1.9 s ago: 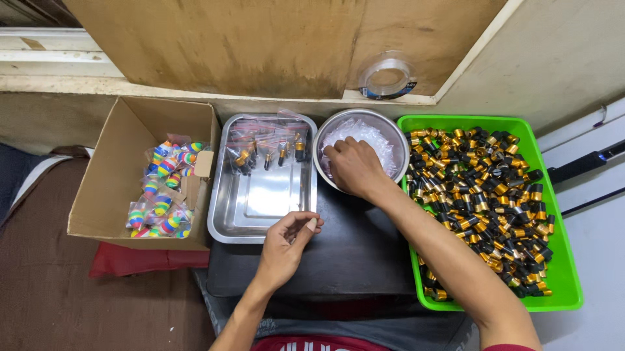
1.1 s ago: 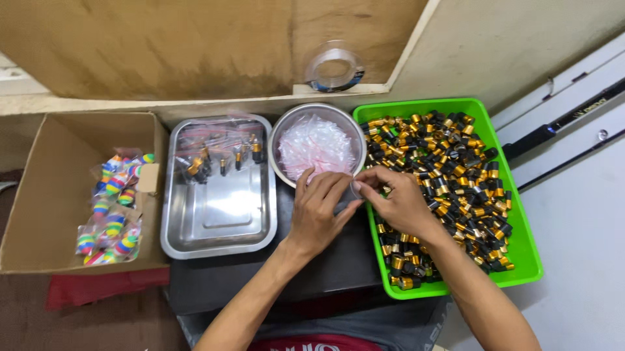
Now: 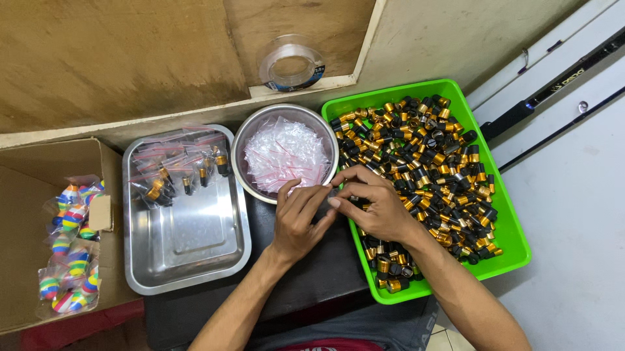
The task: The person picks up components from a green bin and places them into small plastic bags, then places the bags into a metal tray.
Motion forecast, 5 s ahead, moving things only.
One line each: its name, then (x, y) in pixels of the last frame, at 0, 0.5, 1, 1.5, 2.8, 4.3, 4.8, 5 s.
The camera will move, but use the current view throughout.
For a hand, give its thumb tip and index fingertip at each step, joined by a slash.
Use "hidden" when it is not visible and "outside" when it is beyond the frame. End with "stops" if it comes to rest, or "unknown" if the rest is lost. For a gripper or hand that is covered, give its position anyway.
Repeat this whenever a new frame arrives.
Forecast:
small clear zip bag: (330, 198) (319, 194) (319, 194) (318, 194) (316, 191) (317, 193) (317, 197) (318, 199)
slim black and gold cap: hidden hidden hidden (377, 137) (318, 191) (317, 196) (315, 200) (315, 202)
left hand: (335, 205)/(332, 188) (330, 199)/(316, 178) (330, 199)/(315, 178) (330, 199)/(314, 178) (323, 200)/(317, 181) (311, 193)/(312, 187) (310, 191)/(317, 187) (313, 194)/(319, 188)
right hand: (332, 199)/(333, 203) (415, 135)/(412, 128) (397, 158)/(395, 145) (384, 143)/(373, 128) (327, 185)/(322, 178) (327, 191)/(324, 175) (322, 194)/(319, 186) (318, 195)/(316, 193)

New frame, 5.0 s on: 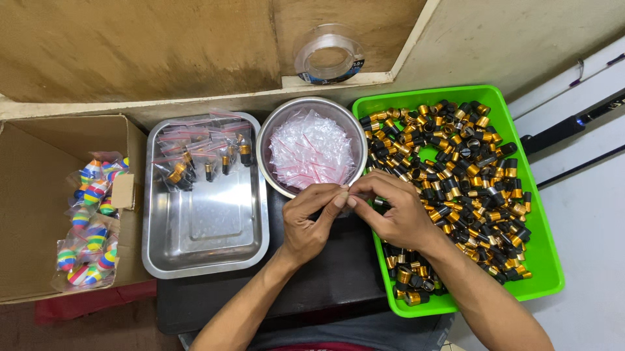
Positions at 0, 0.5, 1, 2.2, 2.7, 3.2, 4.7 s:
small clear zip bag: (347, 201) (340, 207) (338, 204) (273, 201) (232, 154) (231, 156) (238, 153)
left hand: (342, 195)/(350, 189) (336, 192)/(343, 195) (336, 196)/(342, 195) (278, 201)/(282, 193) (226, 163)/(233, 157) (235, 184)/(230, 151) (238, 177)/(238, 167)

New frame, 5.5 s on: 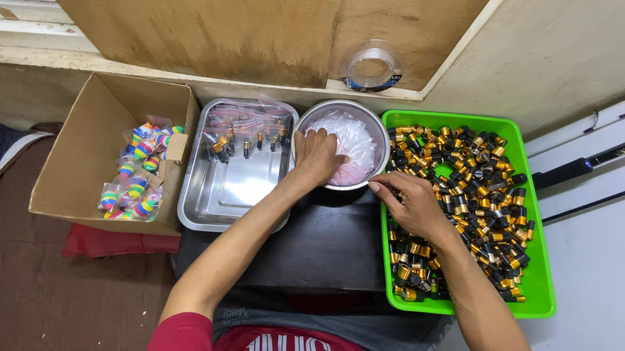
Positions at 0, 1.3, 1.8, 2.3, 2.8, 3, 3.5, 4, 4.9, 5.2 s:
small clear zip bag: hidden (395, 171) (387, 170) (366, 185) (361, 190) (364, 185) (365, 185) (369, 188) (377, 194) (375, 199)
left hand: (343, 158)/(331, 147) (386, 166)/(383, 170) (373, 169)/(370, 173) (385, 197)/(379, 164) (380, 192)/(376, 172) (378, 190)/(374, 169) (377, 188)/(372, 167) (380, 194)/(378, 167) (385, 204)/(388, 177) (377, 199)/(389, 177)
right hand: (372, 183)/(368, 181) (406, 161)/(402, 183) (401, 175)/(397, 170) (379, 190)/(364, 184) (371, 189)/(369, 183) (387, 185)/(373, 175) (419, 182)/(412, 176) (410, 215)/(408, 206) (392, 191)/(388, 180) (388, 194)/(388, 180)

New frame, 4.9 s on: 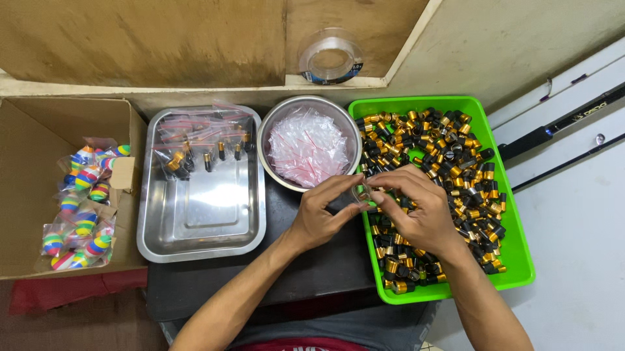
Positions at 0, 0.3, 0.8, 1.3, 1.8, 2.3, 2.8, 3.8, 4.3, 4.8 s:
small clear zip bag: (355, 195) (354, 200) (361, 180) (391, 199) (426, 206) (385, 212) (362, 228) (350, 238) (359, 235) (364, 233)
left hand: (365, 204)/(364, 175) (355, 199)/(365, 174) (360, 199)/(368, 175) (378, 197)/(387, 197) (420, 209)/(413, 212) (370, 197)/(379, 194) (337, 218)/(348, 211) (329, 226)/(339, 219) (371, 247)/(366, 209) (370, 243)/(366, 215)
right hand: (371, 191)/(365, 180) (367, 194)/(365, 179) (386, 180)/(382, 177) (408, 205)/(390, 202) (430, 205)/(410, 209) (431, 215)/(423, 202) (383, 240)/(380, 226) (360, 250)/(357, 241) (369, 247)/(365, 231) (373, 257)/(371, 227)

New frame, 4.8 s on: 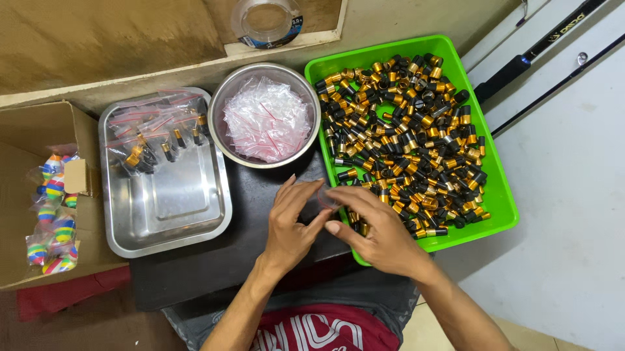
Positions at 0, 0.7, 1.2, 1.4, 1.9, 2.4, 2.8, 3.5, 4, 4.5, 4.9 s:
small clear zip bag: (321, 200) (310, 202) (313, 199) (314, 198) (304, 197) (291, 194) (280, 151) (276, 147) (280, 150) (281, 152) (271, 147)
wide black and gold cap: hidden hidden (369, 168) (334, 187) (305, 194) (290, 179) (278, 167) (273, 156) (280, 155) (273, 156) (268, 158)
left hand: (333, 209)/(323, 182) (322, 209)/(308, 183) (327, 207)/(310, 177) (328, 207)/(311, 178) (322, 203)/(308, 178) (301, 192)/(289, 167) (275, 144)/(278, 144) (271, 139)/(271, 138) (274, 142)/(277, 138) (277, 143)/(279, 137) (257, 137)/(264, 142)
right hand: (329, 224)/(325, 193) (395, 179)/(396, 164) (375, 175)/(370, 161) (338, 196)/(340, 173) (315, 199)/(313, 185) (298, 189)/(290, 187) (293, 146)/(286, 126) (288, 138)/(286, 139) (287, 140)/(286, 138) (283, 144)/(283, 144) (287, 144)/(290, 144)

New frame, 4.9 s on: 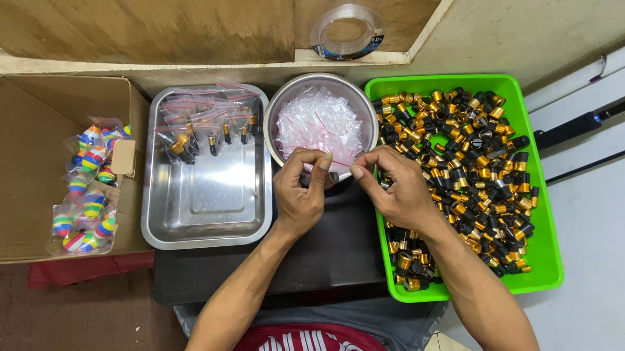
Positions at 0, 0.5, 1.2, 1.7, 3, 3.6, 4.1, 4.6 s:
small clear zip bag: (337, 168) (343, 173) (275, 169) (246, 131) (254, 132) (248, 140) (252, 127) (252, 127)
wide black and gold cap: (331, 178) (337, 187) (278, 160) (246, 146) hidden hidden (252, 138) (252, 138)
small clear zip bag: hidden hidden hidden hidden hidden hidden (317, 153) (356, 154)
left hand: (326, 156)/(330, 161) (330, 162)/(336, 158) (273, 167)/(273, 163) (236, 132)/(237, 128) (253, 146)/(251, 146) (254, 153)/(251, 148) (302, 165)/(296, 143) (347, 154)/(351, 146)
right hand: (353, 167)/(355, 168) (358, 165)/(361, 169) (360, 180)/(350, 164) (355, 184)/(343, 179) (329, 159)/(330, 155) (326, 163)/(324, 144) (332, 159)/(320, 128) (370, 152)/(367, 129)

